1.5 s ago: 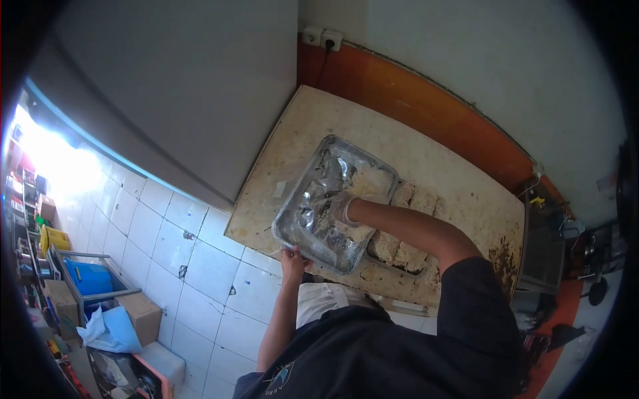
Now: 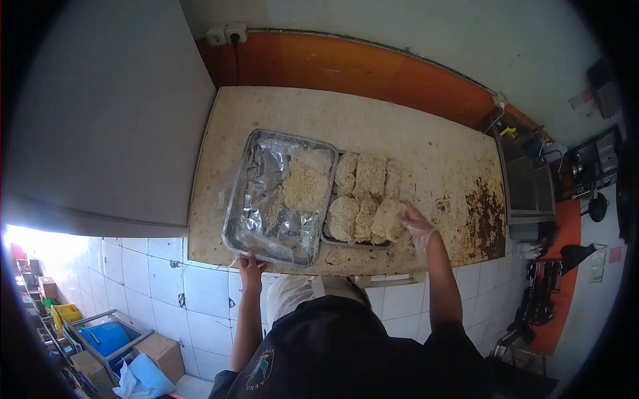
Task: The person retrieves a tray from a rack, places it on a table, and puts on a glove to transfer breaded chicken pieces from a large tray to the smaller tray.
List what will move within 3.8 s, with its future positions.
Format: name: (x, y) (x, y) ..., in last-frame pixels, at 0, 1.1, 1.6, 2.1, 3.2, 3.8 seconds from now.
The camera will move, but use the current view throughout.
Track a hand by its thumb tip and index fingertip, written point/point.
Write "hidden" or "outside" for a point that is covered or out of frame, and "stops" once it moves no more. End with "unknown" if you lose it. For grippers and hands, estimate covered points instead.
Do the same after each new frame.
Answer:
large breaded chicken piece: (305, 188) (305, 188) (307, 197) (300, 190) (337, 193) (356, 187)
right hand: (396, 215)/(398, 200) (360, 211)/(358, 199) (291, 188)/(291, 188) (288, 183)/(286, 179) (343, 185)/(347, 171) (357, 182)/(346, 165)

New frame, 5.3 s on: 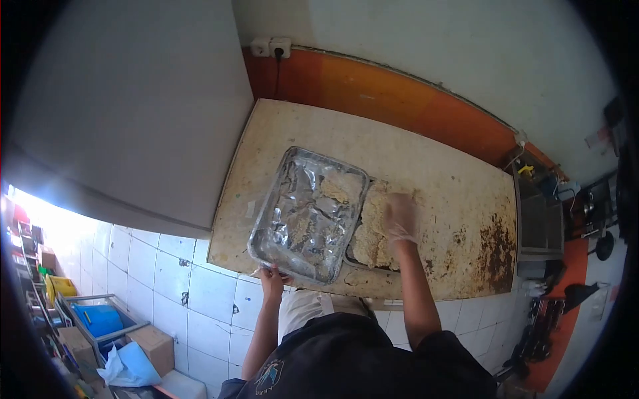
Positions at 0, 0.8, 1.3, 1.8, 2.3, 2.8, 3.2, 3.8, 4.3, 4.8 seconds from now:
breaded chicken piece: (339, 187) (326, 204) (308, 214) (392, 238) stops
left hand: (274, 262)/(276, 266) (273, 262)/(272, 261) (274, 263)/(275, 264) (274, 262)/(275, 267) (275, 262)/(275, 266) (279, 272)/(274, 271) (323, 263)/(316, 253) (394, 325)/(390, 322) (423, 343)/(420, 337) (356, 331)/(356, 326)
right hand: (386, 207)/(390, 198) (325, 204)/(318, 194) (310, 219)/(320, 204) (404, 239)/(412, 227) (394, 237)/(412, 225) (387, 233)/(406, 221) (334, 216)/(312, 211) (404, 266)/(369, 247) (454, 293)/(435, 271) (388, 287)/(382, 287)

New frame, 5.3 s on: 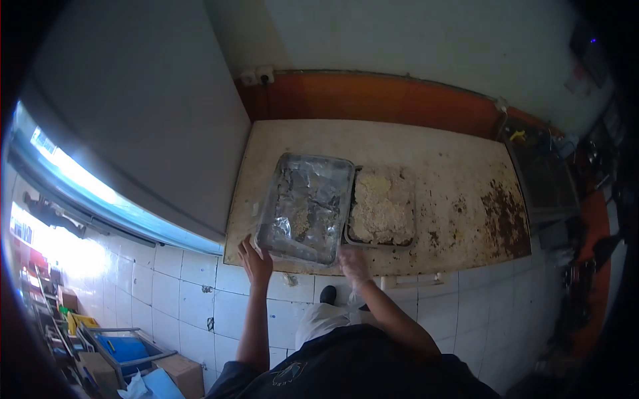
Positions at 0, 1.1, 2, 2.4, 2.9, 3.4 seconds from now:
left hand: (268, 248)/(258, 237) (316, 238)/(317, 235) (286, 230)/(290, 227) (280, 244)/(283, 242) (302, 265)/(303, 263) (313, 258)/(313, 261)
right hand: (339, 252)/(341, 251) (366, 246)/(349, 225) (319, 255)/(305, 245) (309, 273)/(310, 259) (302, 278)/(307, 256) (331, 280)/(326, 263)

